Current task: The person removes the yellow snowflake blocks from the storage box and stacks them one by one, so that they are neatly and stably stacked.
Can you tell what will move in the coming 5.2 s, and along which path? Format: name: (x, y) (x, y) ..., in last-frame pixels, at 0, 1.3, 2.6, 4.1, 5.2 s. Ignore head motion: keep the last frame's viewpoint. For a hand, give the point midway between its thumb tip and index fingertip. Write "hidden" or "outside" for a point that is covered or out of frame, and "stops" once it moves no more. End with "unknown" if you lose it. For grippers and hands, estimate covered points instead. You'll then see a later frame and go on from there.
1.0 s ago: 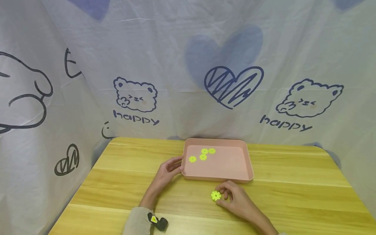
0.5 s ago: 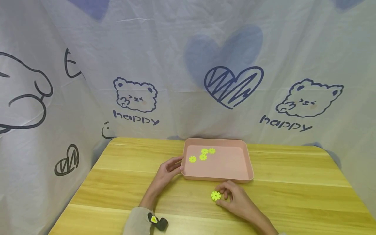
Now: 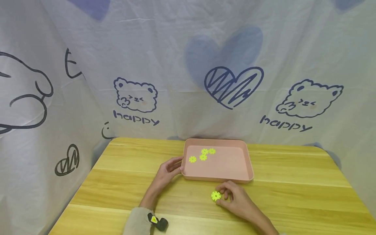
yellow snowflake block: (212, 151) (212, 151) (212, 151) (220, 153) (224, 158)
right hand: (213, 192) (221, 163) (212, 149) (217, 150) (222, 154)

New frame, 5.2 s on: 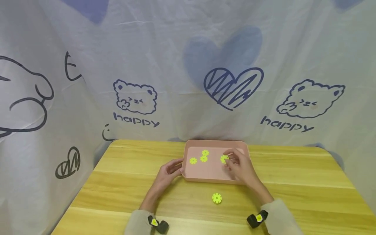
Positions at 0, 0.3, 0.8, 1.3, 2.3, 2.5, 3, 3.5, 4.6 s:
yellow snowflake block: (224, 159) (225, 162) (227, 167) (228, 174) (230, 181) (228, 182) (226, 185) (220, 193) (217, 196)
right hand: (222, 155) (222, 158) (225, 164) (224, 170) (225, 178) (225, 179) (222, 183) (216, 190) (213, 194)

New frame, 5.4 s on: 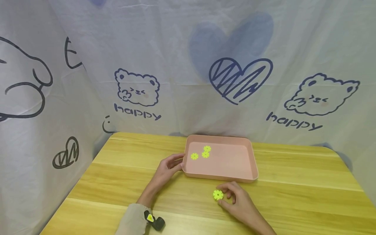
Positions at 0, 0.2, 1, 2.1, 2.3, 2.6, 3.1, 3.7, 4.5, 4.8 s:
yellow snowflake block: (207, 149) (207, 149) (207, 149) (207, 149) (207, 149) (207, 149) (206, 149) (209, 149) (216, 152) (217, 155)
right hand: (214, 191) (214, 191) (214, 191) (209, 153) (207, 149) (206, 144) (205, 146) (207, 146) (213, 148) (214, 151)

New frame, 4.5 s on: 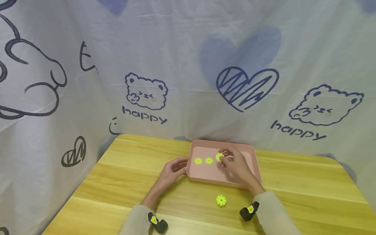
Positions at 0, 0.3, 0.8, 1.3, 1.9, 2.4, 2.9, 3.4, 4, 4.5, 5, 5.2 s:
yellow snowflake block: (220, 157) (221, 160) (225, 167) (228, 178) (228, 189) (223, 197) (222, 199) stops
right hand: (217, 153) (218, 156) (221, 165) (223, 175) (223, 186) (219, 193) (219, 196) stops

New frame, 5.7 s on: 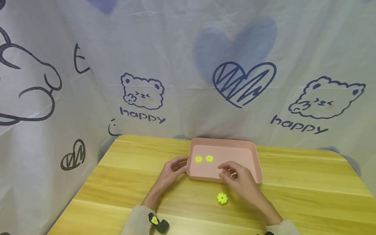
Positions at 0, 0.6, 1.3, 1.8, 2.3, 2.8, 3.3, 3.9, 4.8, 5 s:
yellow snowflake block: (210, 159) (210, 159) (210, 158) (212, 158) (215, 158) (219, 163) (224, 168) (230, 181) (226, 191) (226, 193)
right hand: (217, 169) (209, 154) (207, 156) (209, 155) (212, 154) (216, 158) (221, 164) (225, 177) (222, 187) (222, 189)

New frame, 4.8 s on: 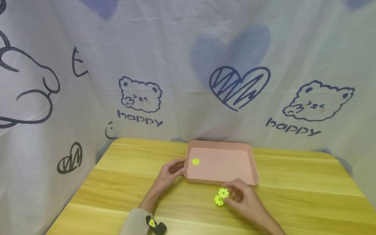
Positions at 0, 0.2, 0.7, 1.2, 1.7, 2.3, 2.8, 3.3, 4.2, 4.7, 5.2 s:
yellow snowflake block: (223, 193) (223, 194) (220, 197) stops
right hand: (219, 189) (219, 191) (217, 194) (216, 196) (215, 196) (215, 196) (217, 189) (210, 168) (197, 159) (194, 159) (196, 162)

